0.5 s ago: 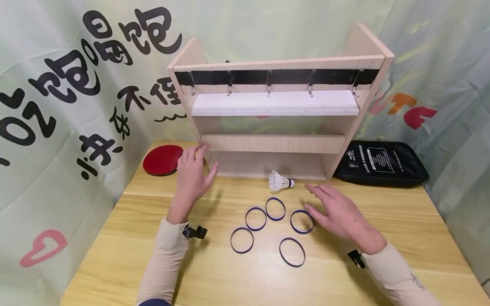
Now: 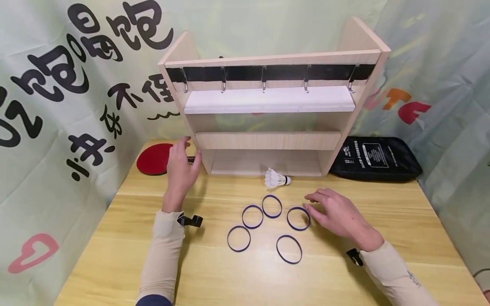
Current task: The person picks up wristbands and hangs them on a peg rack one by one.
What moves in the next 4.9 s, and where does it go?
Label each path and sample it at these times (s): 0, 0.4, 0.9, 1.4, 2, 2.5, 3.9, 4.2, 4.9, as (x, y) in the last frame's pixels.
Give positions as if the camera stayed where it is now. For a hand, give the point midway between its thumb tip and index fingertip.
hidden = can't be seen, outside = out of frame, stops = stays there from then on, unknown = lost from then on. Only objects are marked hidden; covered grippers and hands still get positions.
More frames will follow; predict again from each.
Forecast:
blue silicone wristband: (299, 218) (299, 218) (298, 218) (298, 217) (303, 210) (308, 196) (336, 140) (344, 121) (351, 100)
right hand: (311, 203) (307, 207) (310, 212) (308, 210) (315, 203) (321, 189) (361, 129) (371, 108) (377, 85)

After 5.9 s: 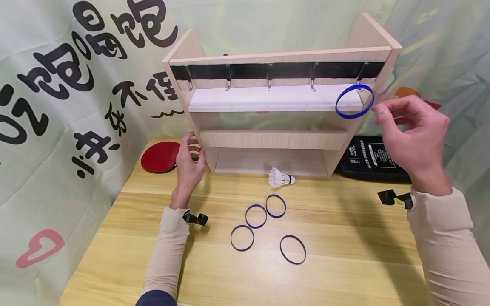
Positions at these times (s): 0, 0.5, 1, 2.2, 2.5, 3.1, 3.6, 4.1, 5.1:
right hand: (385, 107) (366, 134) (337, 158) (300, 187) (294, 195) (288, 203) stops

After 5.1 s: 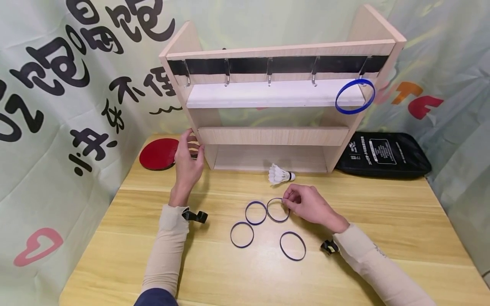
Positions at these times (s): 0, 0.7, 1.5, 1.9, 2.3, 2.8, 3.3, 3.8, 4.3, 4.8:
blue silicone wristband: (278, 210) (276, 207) (279, 189) (286, 171) (295, 151) (297, 129) (308, 108) (314, 96) (316, 98) (310, 98)
right hand: (289, 203) (289, 204) (294, 191) (301, 172) (310, 153) (315, 132) (328, 110) (333, 99) (335, 103) (335, 118)

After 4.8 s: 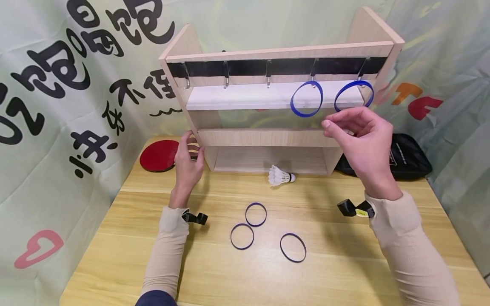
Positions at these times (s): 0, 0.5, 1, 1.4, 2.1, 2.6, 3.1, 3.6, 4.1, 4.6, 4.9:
right hand: (334, 120) (328, 136) (311, 157) (299, 170) (282, 186) (273, 195) (268, 200) (265, 205) (265, 209) stops

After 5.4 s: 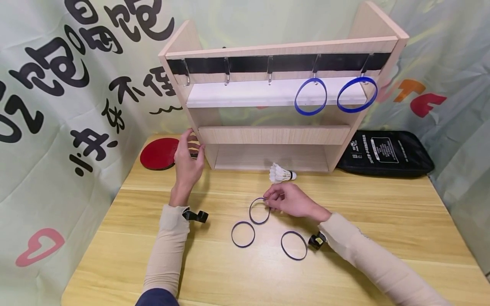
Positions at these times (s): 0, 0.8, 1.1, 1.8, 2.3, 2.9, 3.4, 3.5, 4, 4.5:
blue silicone wristband: (260, 211) (258, 201) (258, 195) (255, 181) (257, 164) (261, 142) (264, 113) (266, 108) (272, 93) (278, 96)
right hand: (271, 204) (271, 200) (272, 195) (270, 182) (273, 166) (280, 143) (283, 118) (285, 114) (290, 101) (297, 106)

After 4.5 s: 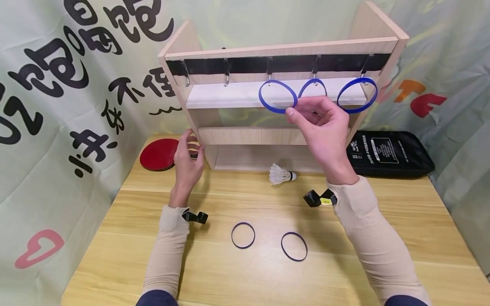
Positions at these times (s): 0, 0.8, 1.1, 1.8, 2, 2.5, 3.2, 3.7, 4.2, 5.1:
right hand: (296, 107) (294, 140) (294, 151) (267, 175) (261, 179) (247, 194) (245, 216) (248, 227) (249, 232) (248, 222)

